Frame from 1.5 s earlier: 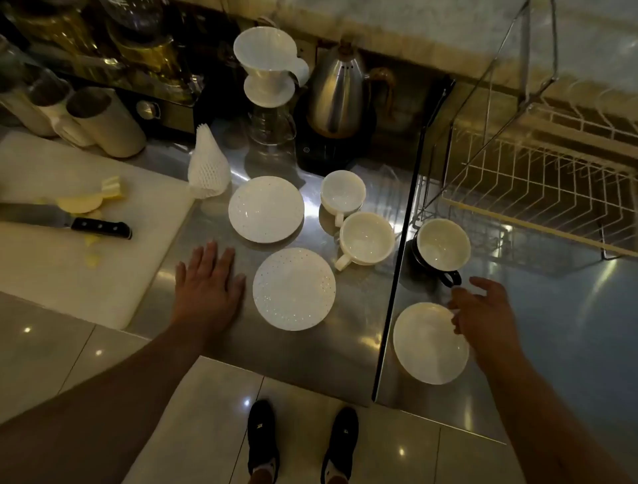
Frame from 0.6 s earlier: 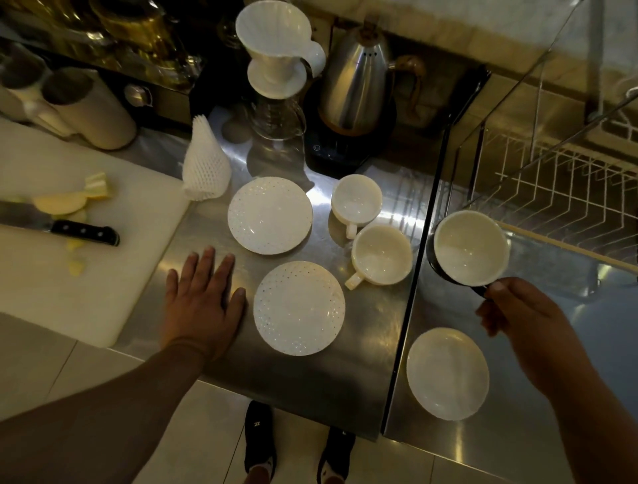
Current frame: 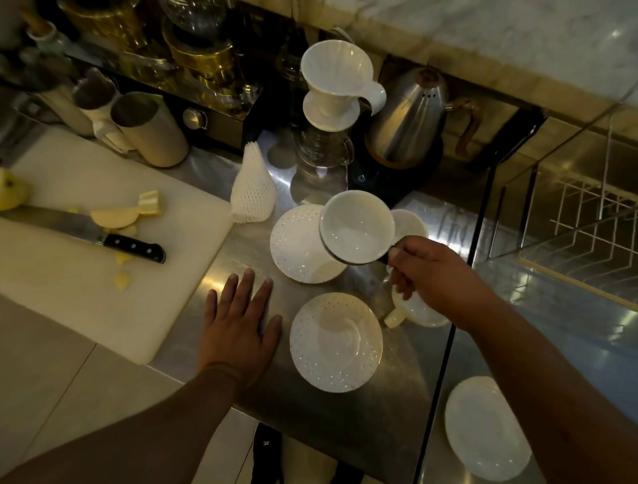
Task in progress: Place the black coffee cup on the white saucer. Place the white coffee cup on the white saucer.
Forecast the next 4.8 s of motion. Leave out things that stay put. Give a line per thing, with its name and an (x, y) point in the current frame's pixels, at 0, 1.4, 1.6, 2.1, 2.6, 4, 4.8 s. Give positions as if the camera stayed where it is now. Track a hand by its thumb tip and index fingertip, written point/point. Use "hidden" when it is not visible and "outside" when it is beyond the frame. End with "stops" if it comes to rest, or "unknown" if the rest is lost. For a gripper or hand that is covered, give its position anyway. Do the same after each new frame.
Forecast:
black coffee cup with white interior: (357, 229) (315, 234) stops
large white coffee cup: (419, 307) (419, 307) (419, 307) (419, 307) (419, 307) (364, 338) (336, 341)
right hand: (390, 251)/(384, 264) (346, 244)/(343, 254) (347, 244)/(344, 254) (401, 295)/(390, 306) (400, 334)/(392, 326) (396, 355)/(391, 370) (370, 347)/(367, 361)

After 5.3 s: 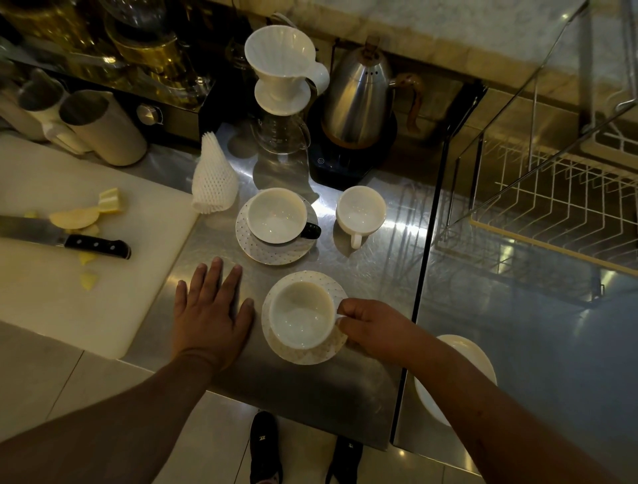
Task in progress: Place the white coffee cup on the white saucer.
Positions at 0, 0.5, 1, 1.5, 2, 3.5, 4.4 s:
small white coffee cup: (361, 212) (361, 212) (361, 211) (398, 246) (449, 351) (462, 376) hidden
left hand: (247, 298)/(232, 264) (247, 297)/(232, 264) (246, 297)/(232, 264) (247, 298)/(232, 265) (247, 300)/(232, 268) (248, 298)/(230, 267) (238, 281)/(228, 264)
right hand: (337, 317)/(332, 324) (365, 254)/(362, 254) (356, 238)/(348, 243) (421, 279)/(411, 288) (493, 383)/(487, 394) (508, 405)/(508, 414) (335, 261)/(337, 246)

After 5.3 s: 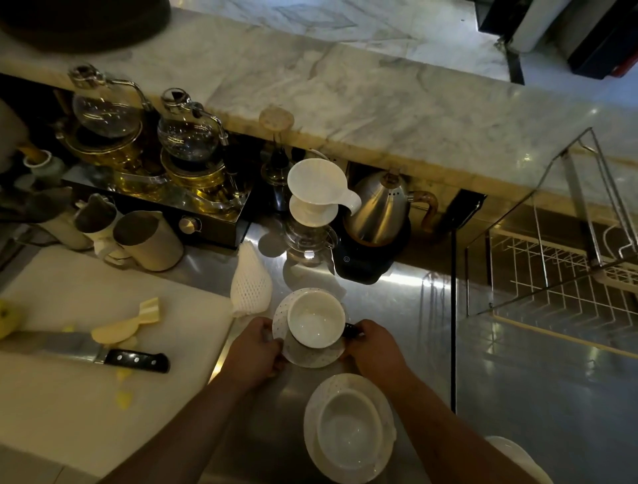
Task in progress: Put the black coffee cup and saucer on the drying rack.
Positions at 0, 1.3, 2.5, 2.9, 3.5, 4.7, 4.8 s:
black coffee cup with white interior: (317, 320) (586, 362) outside outside outside outside outside
white speckled saucer: (310, 330) (554, 389) outside outside outside outside outside
left hand: (281, 340)/(279, 326) (530, 415)/(516, 388) outside outside outside outside outside
right hand: (349, 340)/(350, 336) outside outside outside outside outside outside

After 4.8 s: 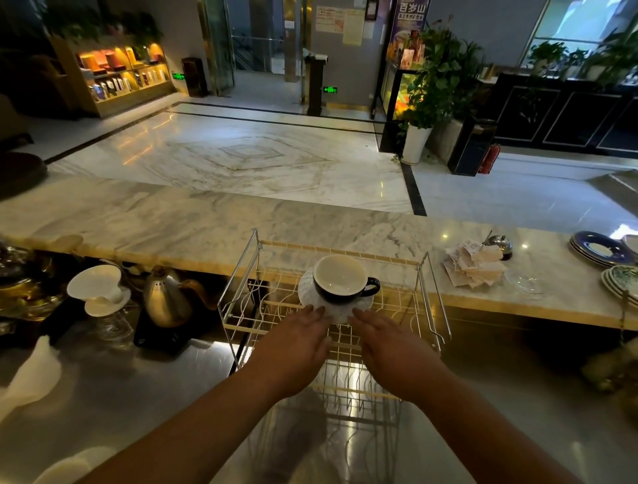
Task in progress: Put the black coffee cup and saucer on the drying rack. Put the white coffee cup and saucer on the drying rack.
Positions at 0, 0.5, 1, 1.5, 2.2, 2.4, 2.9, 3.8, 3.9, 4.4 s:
black coffee cup with white interior: (341, 278) (338, 277) (318, 267) (297, 253) (291, 247) stops
large white coffee cup: (62, 474) (62, 474) (62, 474) (62, 474) (62, 474) (62, 474) (62, 474) (62, 474) (62, 474) outside
white speckled saucer: (335, 296) (333, 296) (313, 284) (293, 268) (287, 264) stops
white speckled saucer: (85, 462) (85, 462) (85, 462) (85, 462) (85, 462) (85, 462) (85, 462) (85, 462) (85, 462) outside
left hand: (331, 336)/(331, 310) (330, 340)/(328, 309) (310, 326)/(307, 295) (289, 309)/(286, 280) (285, 303)/(279, 272) (289, 309)/(283, 277) (234, 382)/(237, 338) outside outside outside
right hand: (359, 341)/(349, 309) (356, 348)/(347, 310) (331, 336)/(325, 295) (306, 316)/(304, 279) (296, 305)/(298, 275) (286, 309)/(295, 278) (256, 378)/(266, 323) outside/(112, 443) outside/(121, 448) outside

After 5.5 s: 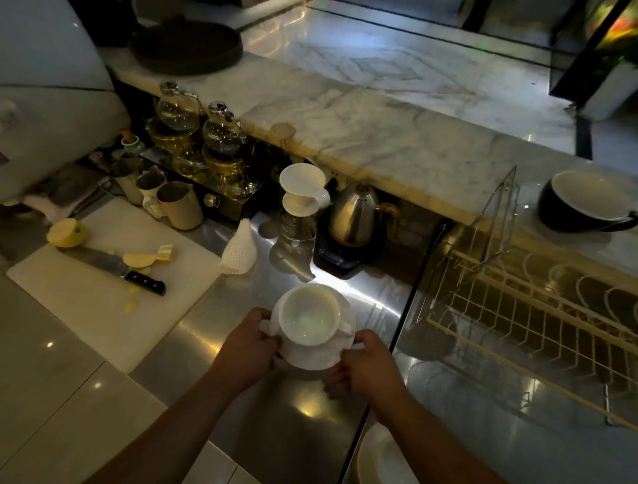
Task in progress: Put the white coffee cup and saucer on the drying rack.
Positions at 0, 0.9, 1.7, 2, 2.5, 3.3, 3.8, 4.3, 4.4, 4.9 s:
large white coffee cup: (310, 315) (479, 234) outside outside outside outside outside outside outside outside
white speckled saucer: (312, 328) (471, 259) outside outside outside outside outside outside outside outside
left hand: (276, 341)/(277, 320) (428, 261)/(430, 242) (619, 300)/(614, 275) (630, 307)/(624, 281) (612, 305)/(600, 279) (637, 303)/(612, 274) outside outside outside outside
right hand: (342, 354)/(344, 344) (526, 295)/(517, 283) outside outside outside outside outside outside outside outside

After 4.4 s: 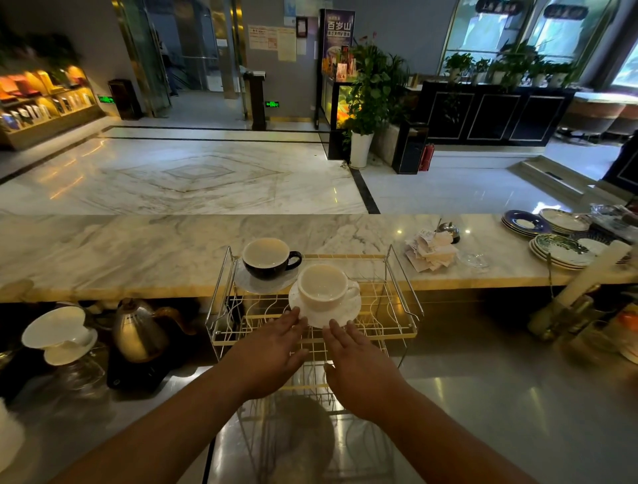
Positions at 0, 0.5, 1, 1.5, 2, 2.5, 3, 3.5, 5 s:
large white coffee cup: (323, 286) (331, 281) (341, 272) (346, 268) (349, 264) (355, 258) stops
white speckled saucer: (325, 300) (333, 294) (341, 285) (346, 281) (350, 277) (356, 270) stops
left hand: (308, 349)/(305, 311) (323, 341)/(319, 307) (334, 327)/(327, 295) (339, 318)/(331, 288) (344, 314)/(337, 284) (356, 309)/(347, 280) (358, 315)/(348, 284) (298, 376)/(283, 335) outside
right hand: (323, 360)/(325, 318) (334, 348)/(338, 310) (341, 334)/(346, 302) (345, 331)/(351, 298) (348, 322)/(354, 289) (356, 313)/(364, 282) (357, 320)/(361, 283) (318, 379)/(318, 324) outside

